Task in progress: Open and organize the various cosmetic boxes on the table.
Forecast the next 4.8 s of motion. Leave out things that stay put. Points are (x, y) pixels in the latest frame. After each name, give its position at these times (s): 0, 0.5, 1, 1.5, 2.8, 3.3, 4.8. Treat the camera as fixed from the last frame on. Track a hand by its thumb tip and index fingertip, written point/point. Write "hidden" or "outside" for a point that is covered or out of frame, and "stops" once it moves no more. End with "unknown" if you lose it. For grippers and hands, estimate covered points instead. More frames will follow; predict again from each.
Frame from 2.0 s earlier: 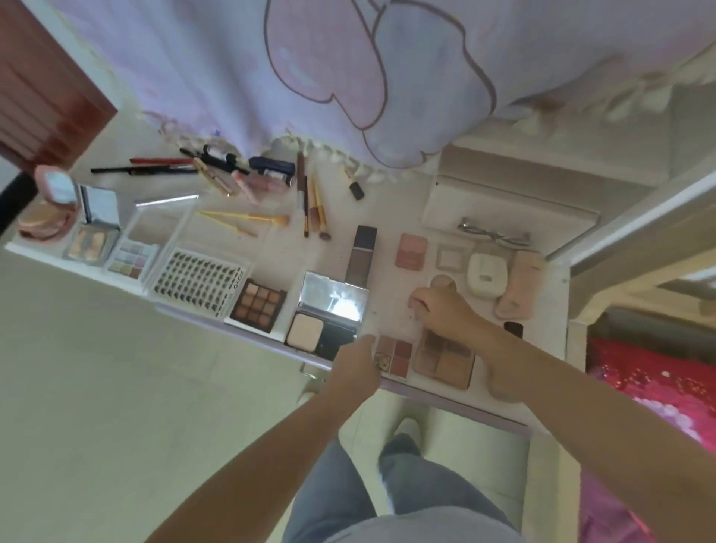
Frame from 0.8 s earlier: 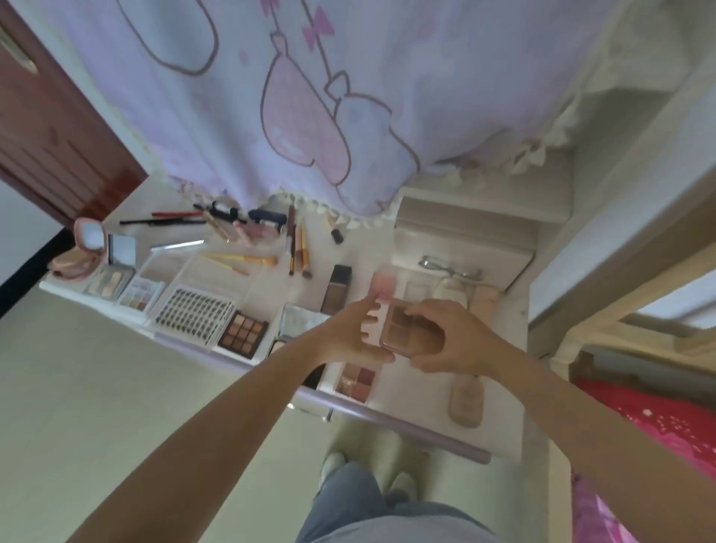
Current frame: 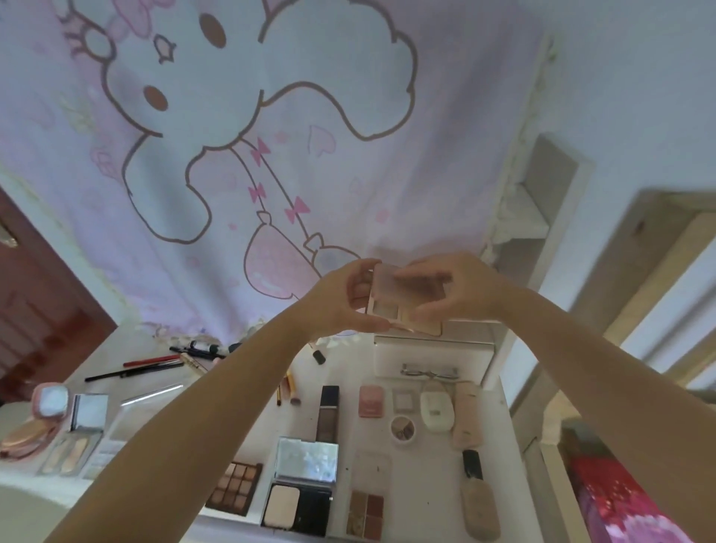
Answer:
four-pan contour palette with tinted lid: (405, 300) (401, 342) (426, 476) (423, 512) (430, 508) stops
beige foundation bottle with round black cap: (479, 499) (479, 499) (479, 499) (479, 499) (494, 457) (498, 347) (463, 299)
left hand: (389, 334)/(394, 271) (369, 364)/(392, 317) (405, 507)/(403, 457) (399, 540)/(394, 509) (480, 512)/(461, 442) (496, 369)/(476, 341) (452, 310)/(445, 285)
right hand: (406, 315)/(384, 274) (436, 257)/(420, 289) (467, 419)/(454, 413) (450, 446)/(439, 448) (501, 430)/(508, 434) (525, 309)/(535, 344) (481, 285)/(477, 288)

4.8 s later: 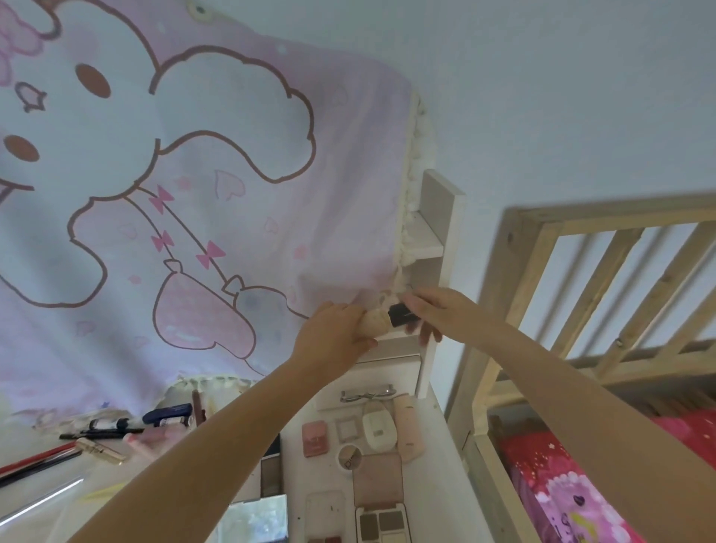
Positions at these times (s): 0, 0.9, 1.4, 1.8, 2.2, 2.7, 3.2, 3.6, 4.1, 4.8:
beige foundation bottle with round black cap: (383, 320) (451, 445) (445, 501) stops
peach cosmetic tube: (408, 427) (408, 427) (408, 427) (408, 427) (407, 426) (426, 397) (402, 374) (339, 372) (317, 366) (405, 424)
left hand: (375, 331)/(366, 310) (440, 456)/(446, 454) (430, 514)/(434, 521) (386, 488)/(390, 482) (357, 463)/(358, 451) (405, 438)/(388, 403) (380, 385)/(380, 364) (336, 383)/(329, 362) (295, 349)/(309, 370) (394, 429)/(391, 422)
right hand: (396, 305)/(393, 308) (440, 486)/(445, 470) (445, 530)/(442, 504) (463, 478)/(451, 465) (390, 421)/(405, 407) (424, 402)/(427, 396) (410, 361)/(416, 373) (356, 343)/(365, 364) (352, 343)/(339, 344) (416, 394)/(412, 386)

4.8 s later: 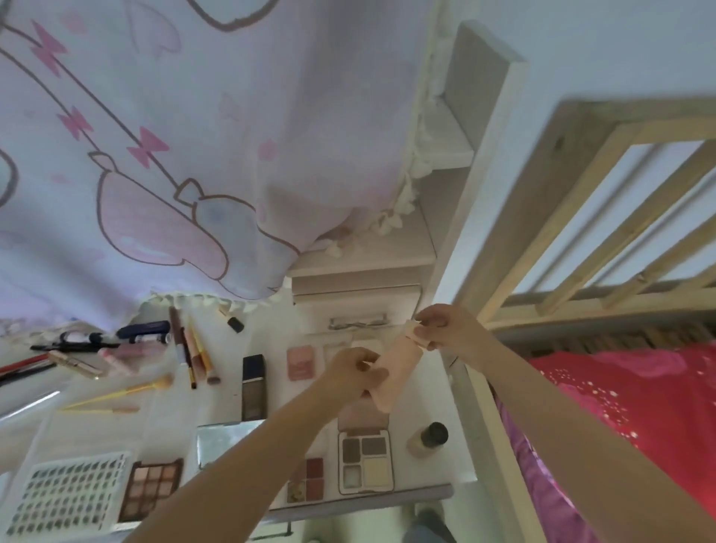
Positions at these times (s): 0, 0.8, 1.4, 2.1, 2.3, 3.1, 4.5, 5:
peach cosmetic tube: (397, 365) (415, 362) (407, 376) stops
rounded white cosmetic bottle: (367, 344) (367, 344) (365, 358) (362, 351) (353, 330) (294, 272) (350, 346) (373, 342)
left hand: (385, 368)/(382, 358) (402, 377)/(398, 371) (345, 363)/(336, 363) (319, 371)/(311, 350) (343, 343)/(337, 318) (273, 250)/(284, 281) (336, 339)/(343, 348) (364, 341)/(371, 349)
right hand: (413, 332)/(409, 322) (408, 338)/(402, 332) (378, 364)/(364, 351) (380, 349)/(374, 332) (376, 343)/(380, 339) (325, 260)/(317, 248) (375, 334)/(363, 321) (391, 326)/(389, 317)

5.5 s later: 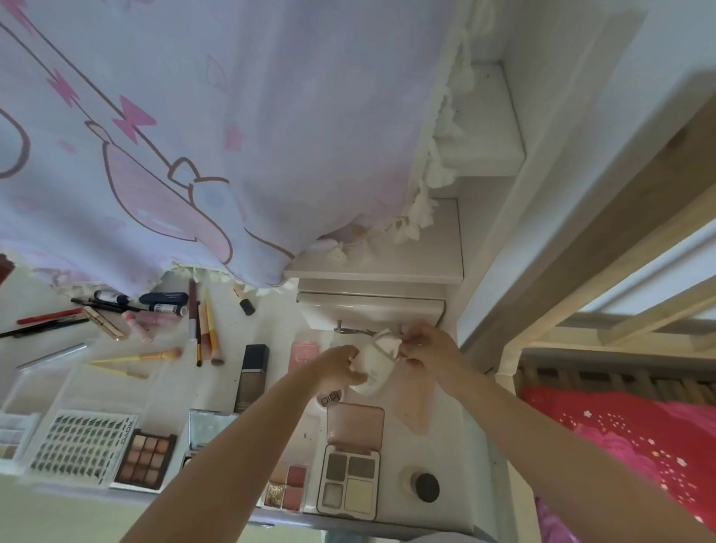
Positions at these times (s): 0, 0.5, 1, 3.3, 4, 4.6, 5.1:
rounded white cosmetic bottle: (375, 364) (377, 378) (370, 378) (374, 384) stops
round three-shade concealer pot: (329, 396) (329, 394) (329, 392) (360, 329) (374, 341) (379, 368) (376, 365)
round clear lid with black lettering: (329, 395) (329, 393) (329, 391) (367, 328) (384, 340) (387, 368) (385, 364)
left hand: (366, 376)/(359, 357) (369, 381)/(361, 382) (332, 390)/(316, 362) (352, 321)/(358, 326) (372, 325)/(372, 313) (390, 353)/(376, 346) (365, 324)/(369, 347)
right hand: (400, 352)/(402, 343) (392, 356)/(398, 356) (388, 364)/(385, 366) (381, 305)/(364, 316) (384, 296)/(374, 364) (374, 333)/(381, 385) (378, 323)/(386, 379)

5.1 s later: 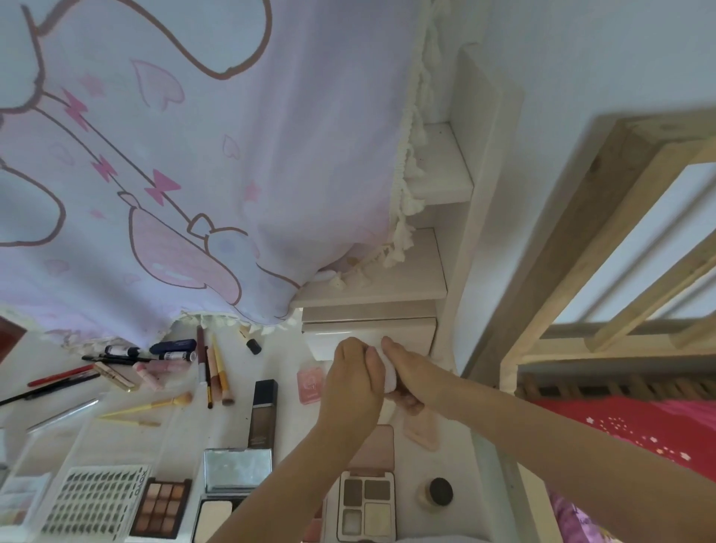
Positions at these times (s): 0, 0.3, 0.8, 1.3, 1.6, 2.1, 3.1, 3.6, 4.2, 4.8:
round three-shade concealer pot: (379, 372) (365, 368) (298, 403) (321, 419) (315, 415) stops
round clear lid with black lettering: (387, 372) (381, 366) (352, 375) (341, 411) (344, 422) stops
small clear square compact with white powder: hidden hidden (335, 382) (338, 382) (340, 382) (343, 382) (307, 389) (326, 395) (343, 390) hidden
left hand: (366, 338)/(371, 358) (350, 338)/(363, 356) (279, 377)/(302, 391) (300, 389)/(304, 409) (304, 399)/(297, 408) (311, 382)/(302, 383) (294, 413)/(302, 367) (310, 415)/(318, 401) (330, 404)/(332, 392) (286, 387)/(285, 380)
right hand: (377, 337)/(389, 384) (373, 355)/(362, 349) (353, 385)/(341, 364) (343, 414)/(329, 405) (350, 426)/(334, 412) (350, 386)/(346, 376) (313, 378)/(301, 372) (347, 372)/(341, 372) (357, 379)/(352, 376) (319, 388)/(314, 383)

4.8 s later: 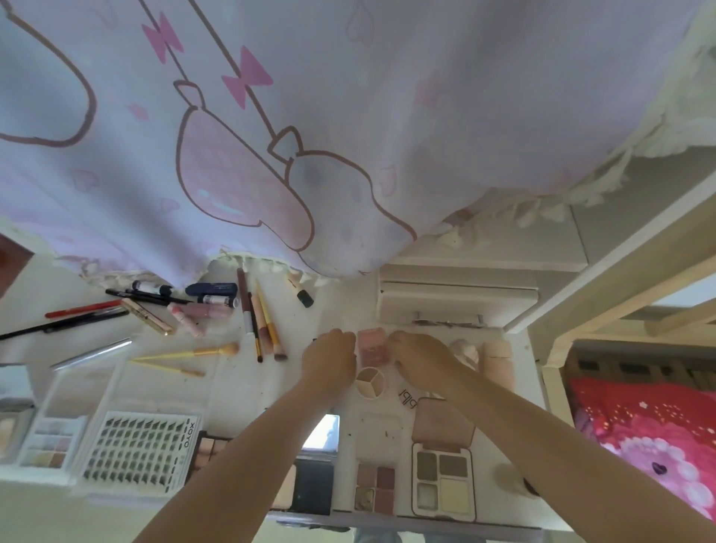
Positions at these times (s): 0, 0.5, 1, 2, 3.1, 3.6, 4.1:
small pink blush compact: (373, 346) (377, 345) (389, 345) (380, 371) (355, 349) stops
rectangular brown foundation bottle with black cap: (321, 376) (321, 376) (321, 376) (321, 376) (321, 376) (317, 374) (316, 362)
left hand: (351, 348)/(347, 340) (315, 359)/(317, 337) (378, 378)/(381, 316) (351, 410)/(371, 340) (336, 347)/(339, 339) (319, 363)/(314, 339) (332, 366)/(316, 357)
right hand: (389, 353)/(378, 346) (379, 362)/(381, 347) (397, 376)/(382, 339) (404, 296)/(396, 332) (363, 324)/(364, 319) (365, 318)/(359, 304) (379, 330)/(371, 319)

